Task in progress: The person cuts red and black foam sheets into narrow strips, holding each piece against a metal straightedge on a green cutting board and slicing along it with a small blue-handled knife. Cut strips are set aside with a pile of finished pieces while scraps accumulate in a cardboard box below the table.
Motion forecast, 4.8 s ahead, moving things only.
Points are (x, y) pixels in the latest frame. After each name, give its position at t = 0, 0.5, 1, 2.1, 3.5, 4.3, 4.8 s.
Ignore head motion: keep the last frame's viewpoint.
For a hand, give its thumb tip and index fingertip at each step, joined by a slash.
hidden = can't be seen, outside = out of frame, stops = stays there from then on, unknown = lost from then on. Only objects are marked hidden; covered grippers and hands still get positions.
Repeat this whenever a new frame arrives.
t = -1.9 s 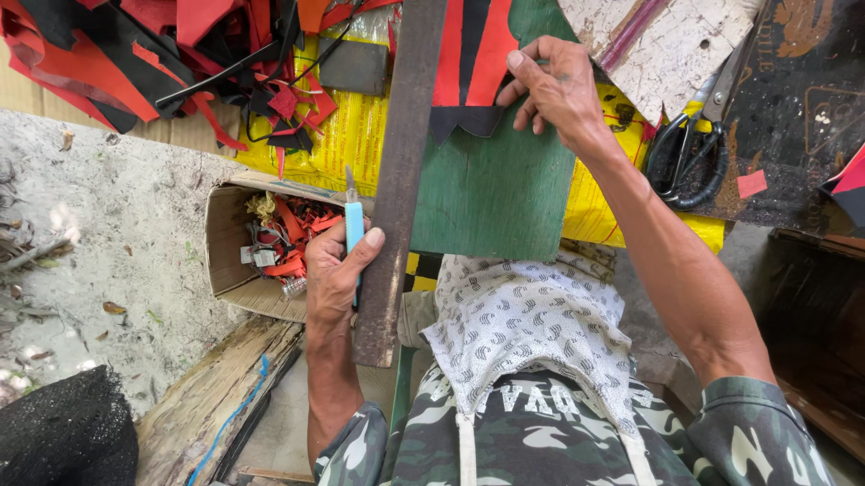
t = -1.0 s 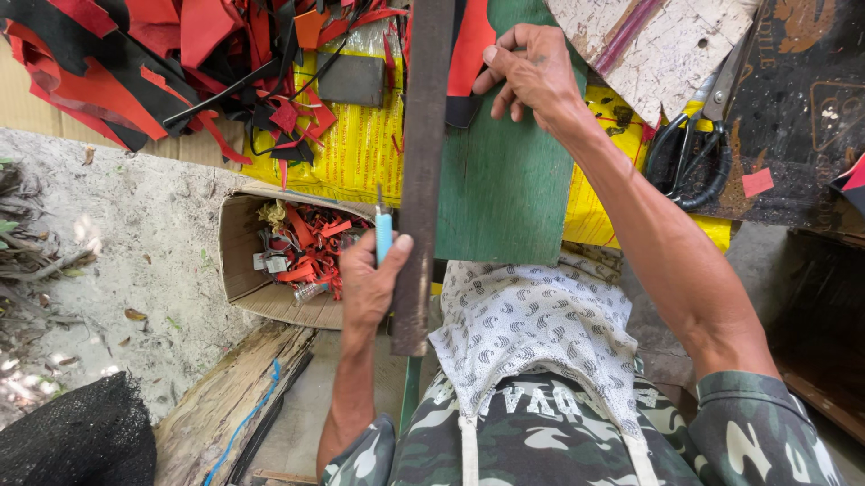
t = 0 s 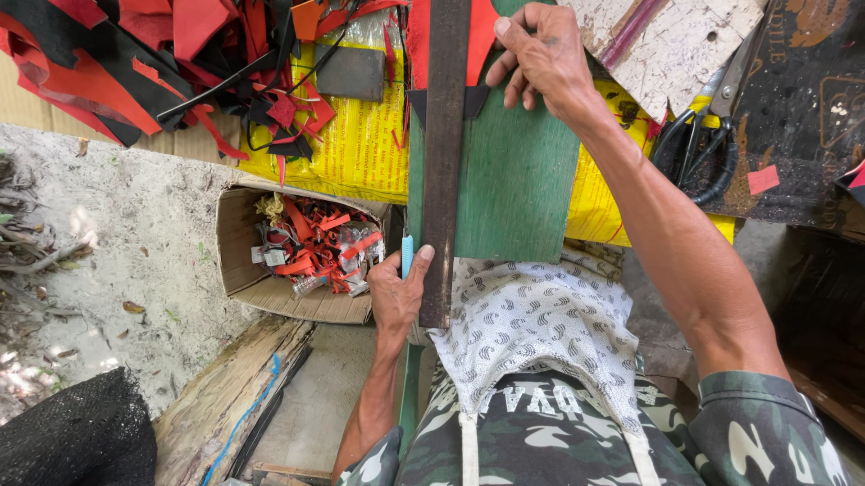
small blue-handled knife: (407, 251) (408, 251) (406, 252) (404, 250) (361, 154) outside outside
left hand: (426, 247)/(420, 279) (428, 246)/(421, 277) (427, 250)/(419, 281) (425, 249)/(420, 279) (367, 164)/(379, 162) outside outside/(427, 25)
right hand: (500, 22)/(503, 40) (510, 15)/(512, 26) (500, 22)/(508, 32) (502, 24)/(512, 35) (446, 123)/outside (453, 118)/outside (454, 116)/outside

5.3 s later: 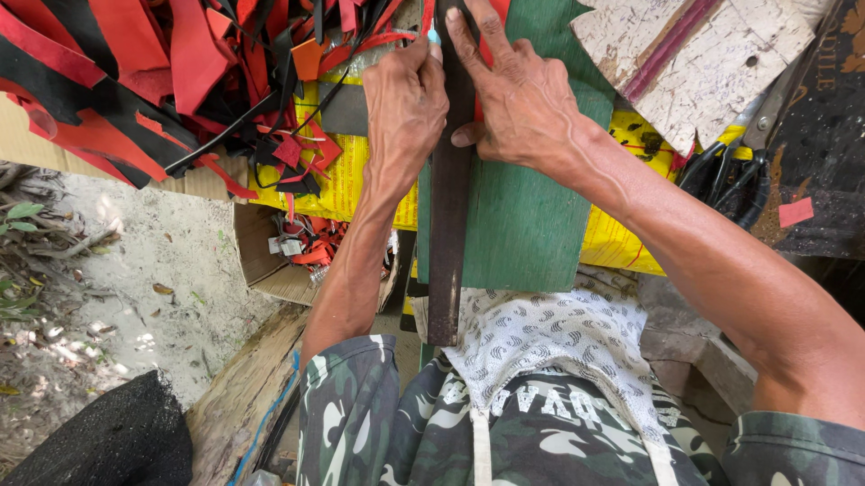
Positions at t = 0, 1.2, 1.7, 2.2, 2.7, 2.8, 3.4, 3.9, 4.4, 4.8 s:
small blue-handled knife: (432, 36) (433, 142) (417, 186) (431, 24) (433, 30) (432, 31) (433, 108) (433, 159) (433, 193) (432, 203)
left hand: (434, 43)/(428, 66) (433, 154)/(431, 162) (420, 198)/(420, 177) (432, 29)/(441, 27) (433, 31)/(435, 60) (432, 29)/(433, 56) (433, 116)/(427, 129) (433, 172)/(434, 168) (432, 209)/(431, 190) (430, 216)/(430, 196)
right hand: (468, 146)/(456, 13) (457, 146)/(457, 20) (461, 146)/(460, 8) (461, 152)/(455, 8) (464, 151)/(455, 13) (464, 149)/(455, 10) (464, 148)/(454, 9) (456, 147)/(456, 29) (458, 147)/(460, 32) (458, 147)/(460, 23)

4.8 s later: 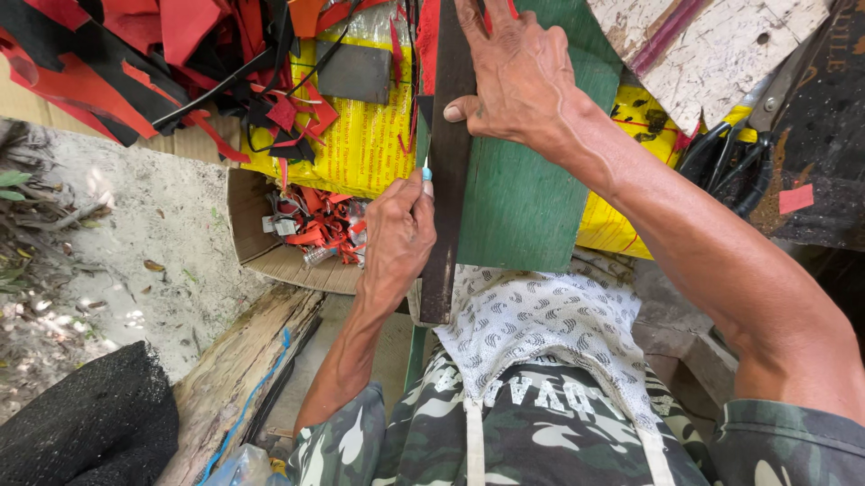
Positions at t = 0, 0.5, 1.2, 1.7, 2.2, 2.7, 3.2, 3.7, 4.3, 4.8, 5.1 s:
small blue-handled knife: (427, 174) outside outside (433, 10) (432, 78) (430, 107) (428, 172) outside outside outside outside
left hand: (425, 187)/(425, 168) (433, 5)/outside outside/(429, 10) (432, 16)/(427, 35) (432, 89)/(427, 101) (432, 110)/(429, 118) (423, 185)/(425, 164) outside outside (436, 5)/outside (437, 3)/outside

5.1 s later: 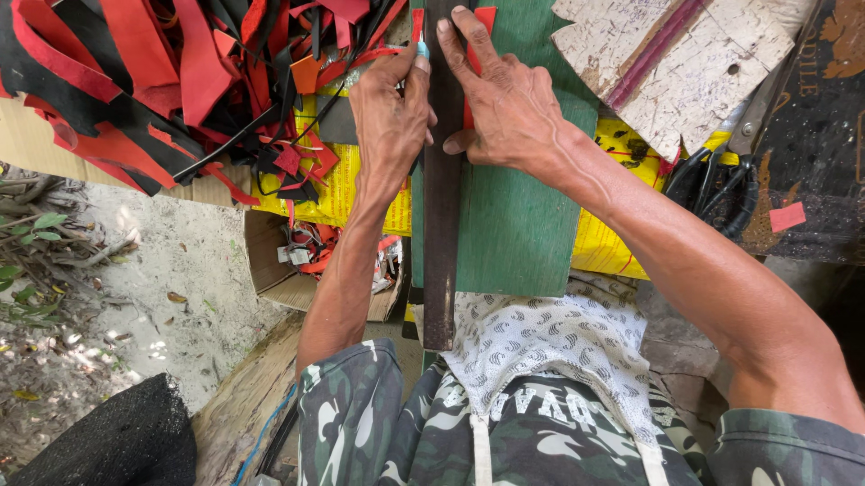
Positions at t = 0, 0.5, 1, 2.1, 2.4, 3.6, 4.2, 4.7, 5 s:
long dark metal straightedge: (442, 177) (443, 177) (444, 179) (445, 183) (445, 183) (442, 182) (445, 178) (351, 209) (346, 209)
small blue-handled knife: (423, 49) (422, 45) (424, 73) (425, 189) (425, 200) hidden (412, 297) (280, 311) (272, 309)
red and black striped foam piece: (472, 65) (472, 65) (472, 65) (472, 65) (472, 65) (472, 65) (472, 65) (472, 65) (453, 96)
narrow red and black foam offcut: hidden hidden hidden (420, 95) (420, 95) hidden (362, 203) stops
left hand: (425, 56)/(424, 38) (421, 49)/(429, 63) (423, 79)/(416, 97) (424, 195)/(424, 189) (423, 211)/(424, 196) unknown
right hand: (456, 153)/(446, 21) (457, 153)/(447, 22) (462, 152)/(445, 20) (456, 154)/(425, 36) (454, 154)/(427, 40) (452, 159)/(446, 32) (472, 147)/(494, 113) (491, 113)/(482, 99) (485, 112)/(450, 92)

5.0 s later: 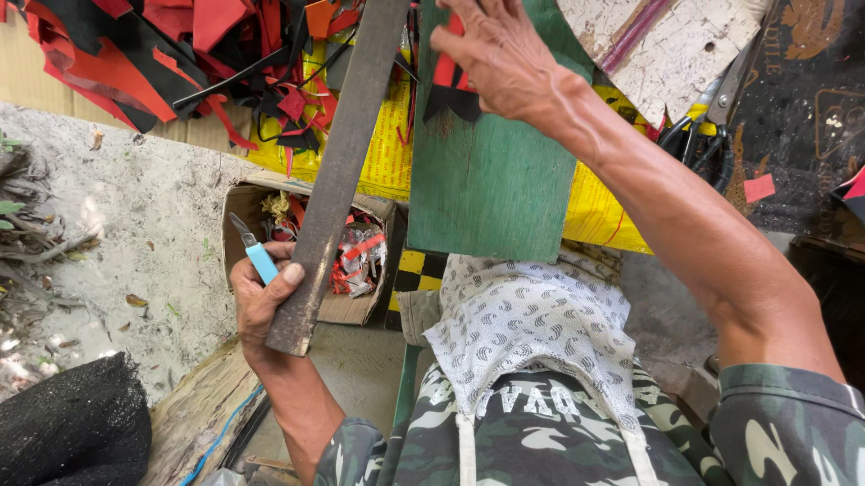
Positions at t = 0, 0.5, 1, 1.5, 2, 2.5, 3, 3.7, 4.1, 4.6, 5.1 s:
long dark metal straightedge: (343, 162) (329, 163) (327, 160) (332, 158) (338, 157) (364, 158) (384, 157) (398, 157) (440, 146) stops
small blue-handled knife: (258, 258) (241, 255) (236, 253) (245, 253) (256, 253) (290, 260) (315, 263) (335, 267) (398, 266) (395, 263) (393, 261)
red and black striped foam piece: (453, 70) (475, 91) (470, 21) (464, 67) (453, 61) (452, 61) (452, 62) (453, 61) (471, 62) stops
left hand: (294, 269)/(301, 250) (275, 264)/(283, 247) (271, 265)/(279, 248) (281, 263)/(290, 248) (292, 262)/(298, 246) (324, 269)/(326, 255) (346, 268)/(347, 259) (366, 271)/(373, 264) (420, 260)/(423, 266) (416, 257)/(419, 266) (414, 255)/(418, 267)
right hand: (485, 76)/(454, 51) (492, 85)/(471, 54) (480, 21)/(478, 17) (469, 146)/(487, 63) (467, 136)/(478, 60) (465, 136)/(477, 57) (466, 135)/(476, 55) (466, 128)/(479, 55) (470, 112)/(478, 35) (470, 114)/(470, 6) (470, 115)/(466, 5)

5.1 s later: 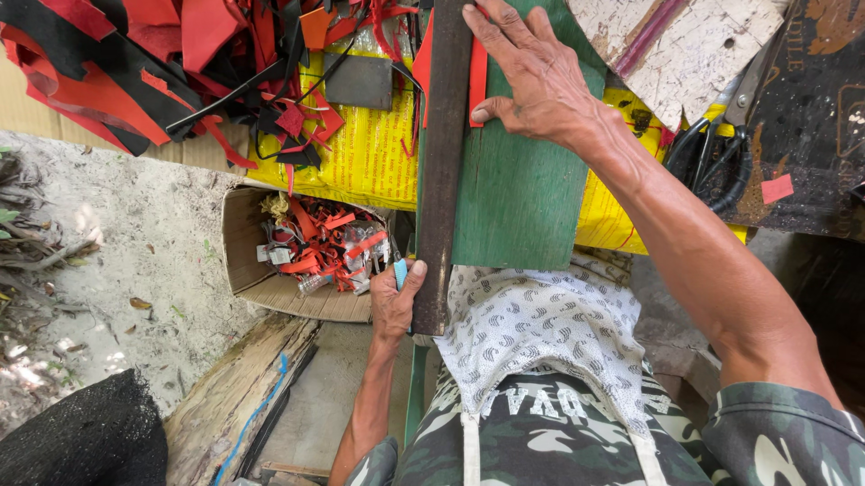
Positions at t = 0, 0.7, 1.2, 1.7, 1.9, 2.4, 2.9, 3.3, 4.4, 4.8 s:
small blue-handled knife: (400, 271) (400, 269) (400, 270) (402, 268) (354, 238) (429, 20) (428, 2) (428, 4) (426, 96) (425, 119)
left hand: (421, 265)/(426, 276) (421, 264)/(426, 275) (420, 266)/(425, 279) (417, 262)/(422, 276) (368, 233)/(378, 221) (428, 35)/(427, 17) (427, 10)/outside (426, 13)/(424, 3) (424, 106)/(424, 93) (423, 132)/(423, 113)
right hand: (477, 122)/(470, 9) (477, 123)/(471, 8) (479, 124)/(471, 9) (469, 104)/(471, 7) (451, 111)/outside (463, 117)/outside (460, 123)/outside (459, 129)/outside (452, 117)/outside (449, 120)/outside

